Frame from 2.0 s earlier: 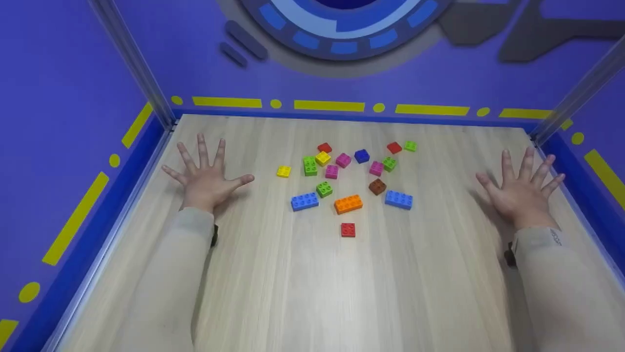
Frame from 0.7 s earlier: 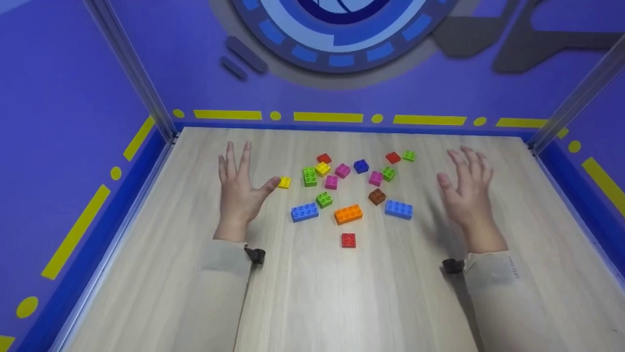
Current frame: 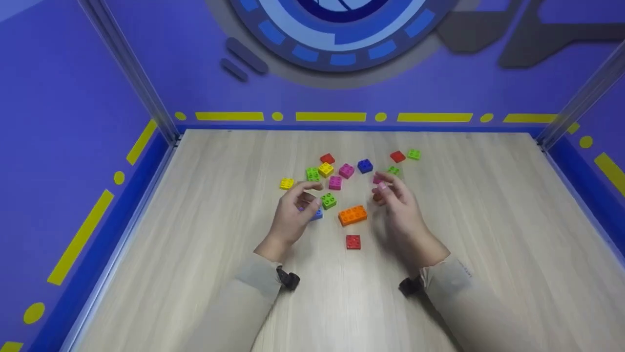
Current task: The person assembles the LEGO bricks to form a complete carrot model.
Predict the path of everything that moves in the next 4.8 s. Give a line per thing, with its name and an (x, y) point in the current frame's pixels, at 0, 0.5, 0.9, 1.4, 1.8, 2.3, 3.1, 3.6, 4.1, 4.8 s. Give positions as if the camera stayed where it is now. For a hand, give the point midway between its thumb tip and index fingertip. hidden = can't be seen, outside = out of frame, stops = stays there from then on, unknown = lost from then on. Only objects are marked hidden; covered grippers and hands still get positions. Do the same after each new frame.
orange 2x4 brick: (353, 215) (353, 215) (352, 217) (353, 214) (353, 211) (360, 211) (357, 229) (354, 234) stops
left hand: (324, 196) (342, 220) (349, 234) (351, 244) (353, 245) (354, 245) (351, 233) (352, 240) stops
right hand: (383, 182) (367, 207) (364, 218) (364, 220) (366, 217) (373, 217) (370, 234) (367, 239) stops

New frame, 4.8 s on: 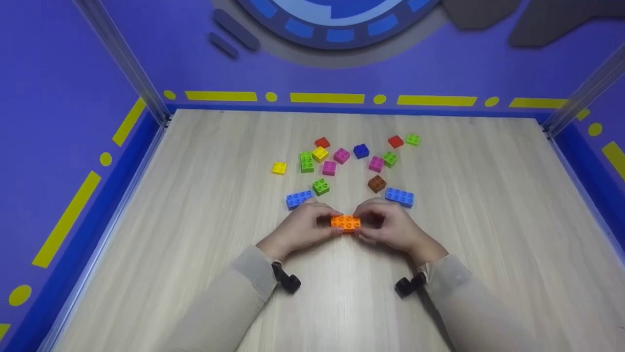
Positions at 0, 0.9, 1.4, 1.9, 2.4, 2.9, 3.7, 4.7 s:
light blue 2x4 brick: (299, 198) (299, 198) (299, 198) (300, 199) (315, 205) (329, 214) stops
left hand: (347, 228) (345, 226) (342, 218) (308, 200) (320, 210) (335, 219) stops

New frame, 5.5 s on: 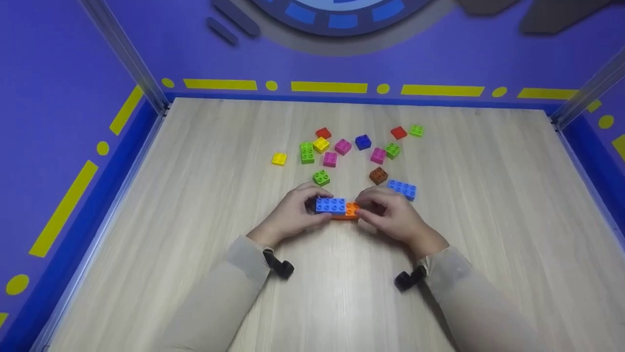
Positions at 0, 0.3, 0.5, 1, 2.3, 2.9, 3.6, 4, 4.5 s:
light blue 2x4 brick: (402, 189) (402, 189) (400, 188) (401, 190) (381, 181) (360, 196) stops
left hand: (336, 211) (334, 206) (332, 202) stops
right hand: (358, 212) (383, 191) (395, 186) (405, 192) (386, 188) (366, 200) (359, 199) stops

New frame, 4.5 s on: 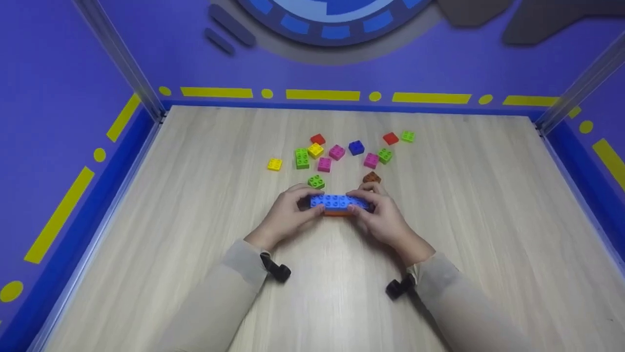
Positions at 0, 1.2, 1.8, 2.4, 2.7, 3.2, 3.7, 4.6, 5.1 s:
lime green 2x2 brick: (315, 182) (309, 174) (314, 193) stops
left hand: (328, 203) (316, 179) (321, 197) (324, 200) stops
right hand: (351, 204) (350, 204) (351, 204) (351, 204) (351, 204) (352, 204) (352, 205) (382, 185) (380, 191)

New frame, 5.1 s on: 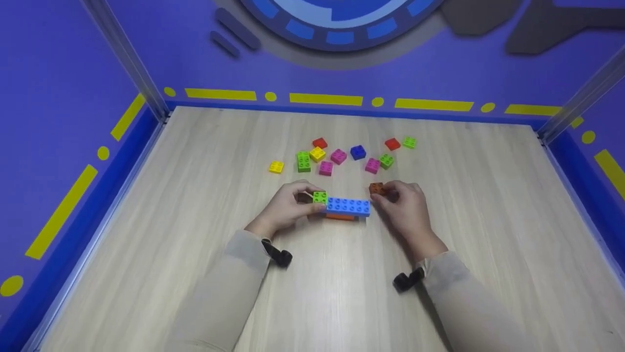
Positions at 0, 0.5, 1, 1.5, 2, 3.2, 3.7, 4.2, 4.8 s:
brown 2x2 brick: (376, 189) (377, 189) (373, 186) (368, 192) (364, 197) stops
left hand: (329, 204) (329, 202) (328, 200) (329, 199) (329, 199) (329, 199) (328, 198) (328, 197) (320, 186)
right hand: (381, 196) (381, 195) (380, 190) (375, 194) (369, 200) (365, 201) stops

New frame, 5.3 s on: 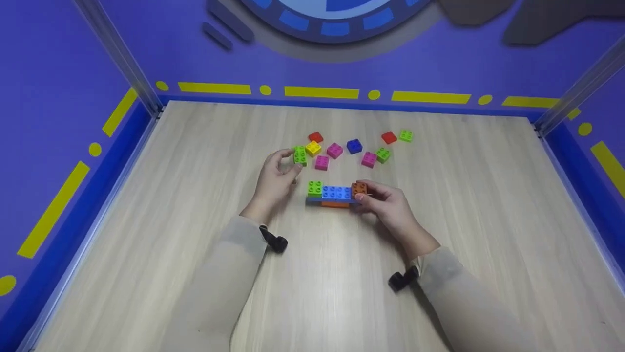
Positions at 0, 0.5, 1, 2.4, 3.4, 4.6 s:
lime green 2x2 brick: (300, 159) (300, 159) (301, 167) (330, 185) stops
left hand: (301, 161) (304, 162) (306, 170) (335, 189) stops

